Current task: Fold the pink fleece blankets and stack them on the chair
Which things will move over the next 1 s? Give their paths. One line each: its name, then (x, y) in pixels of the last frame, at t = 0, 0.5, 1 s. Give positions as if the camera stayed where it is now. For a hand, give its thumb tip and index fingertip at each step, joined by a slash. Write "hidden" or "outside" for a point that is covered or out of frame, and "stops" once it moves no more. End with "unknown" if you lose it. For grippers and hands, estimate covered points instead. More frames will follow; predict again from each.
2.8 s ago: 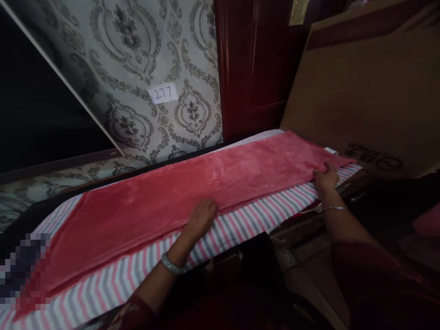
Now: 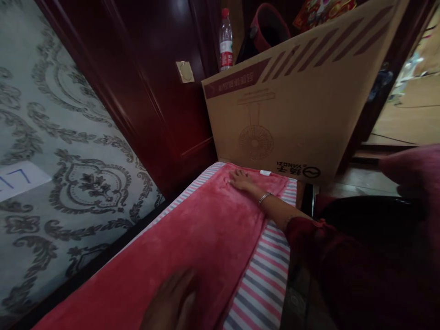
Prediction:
left hand: (189, 299)/(194, 274) (215, 227)/(209, 211) (205, 219)/(203, 209)
right hand: (227, 180)/(229, 172) (218, 178)/(218, 172) (218, 178)/(218, 172)

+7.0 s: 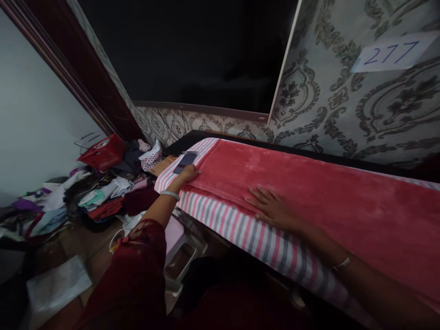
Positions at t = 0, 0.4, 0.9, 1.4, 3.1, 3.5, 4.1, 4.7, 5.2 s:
pink fleece blanket: (330, 202) (299, 191) (304, 191) (390, 222) (434, 234) outside (430, 235) (402, 229) (410, 236)
left hand: (200, 172)/(195, 171) (198, 172)/(195, 173) (208, 163)/(207, 164) (294, 206)/(298, 202) (315, 226)/(333, 215) (325, 234)/(332, 226) (283, 187)/(282, 170) (288, 148)/(283, 141) (286, 155)/(278, 147)
right hand: (251, 214)/(244, 198) (230, 217)/(223, 200) (240, 190)/(235, 181) (299, 174)/(289, 175) (320, 163)/(327, 156) unknown

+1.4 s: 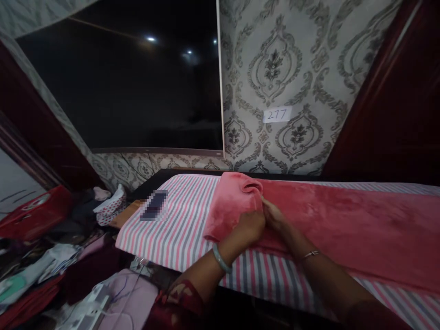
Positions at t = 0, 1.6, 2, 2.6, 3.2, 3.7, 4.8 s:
pink fleece blanket: (323, 220) (349, 222) (352, 224) (349, 223) (336, 224) (343, 229) (358, 226)
left hand: (260, 225)/(263, 221) (280, 239)/(288, 225) (288, 244)/(291, 236) (249, 210)/(245, 195) (246, 176)/(242, 171) (247, 181)/(240, 176) (247, 198)/(243, 188)
right hand: (257, 196)/(251, 198) (270, 184)/(274, 177) unknown

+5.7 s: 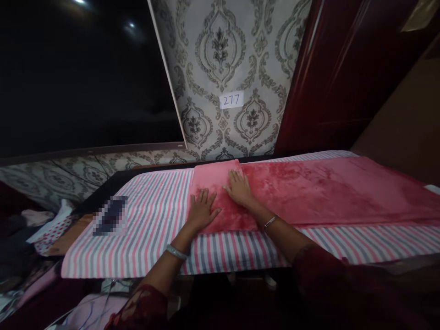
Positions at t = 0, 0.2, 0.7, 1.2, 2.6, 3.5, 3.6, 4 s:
left hand: (219, 209)/(215, 194) (218, 210)/(214, 194) (216, 170)/(215, 164) (212, 172)/(207, 168) (220, 199)/(217, 188) (192, 209)/(188, 202) (192, 209)/(187, 201) (196, 211)/(189, 200)
right hand: (226, 187)/(230, 174) (227, 192)/(230, 180) (230, 167)/(228, 158) (228, 174)/(228, 168) (229, 191)/(229, 182) (249, 206)/(247, 193) (249, 207)/(248, 195) (249, 212)/(246, 195)

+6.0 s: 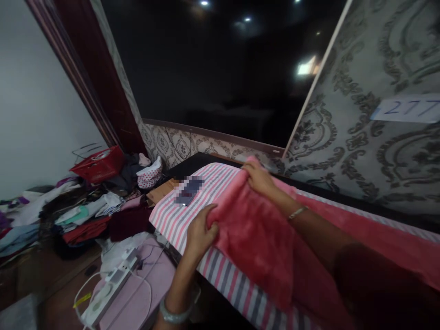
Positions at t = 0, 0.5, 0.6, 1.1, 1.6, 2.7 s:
pink fleece blanket: (302, 234) (353, 263) (364, 263) (364, 263) (364, 263) (399, 263)
left hand: (214, 224)/(217, 205) (230, 222)/(227, 205) (244, 233)/(244, 214) (297, 242)/(295, 222) (338, 273)/(339, 253) (332, 270)/(333, 249)
right hand: (251, 177)/(241, 169) (273, 202)/(273, 188) (282, 209)/(282, 196) (413, 278)/(411, 258) outside unknown

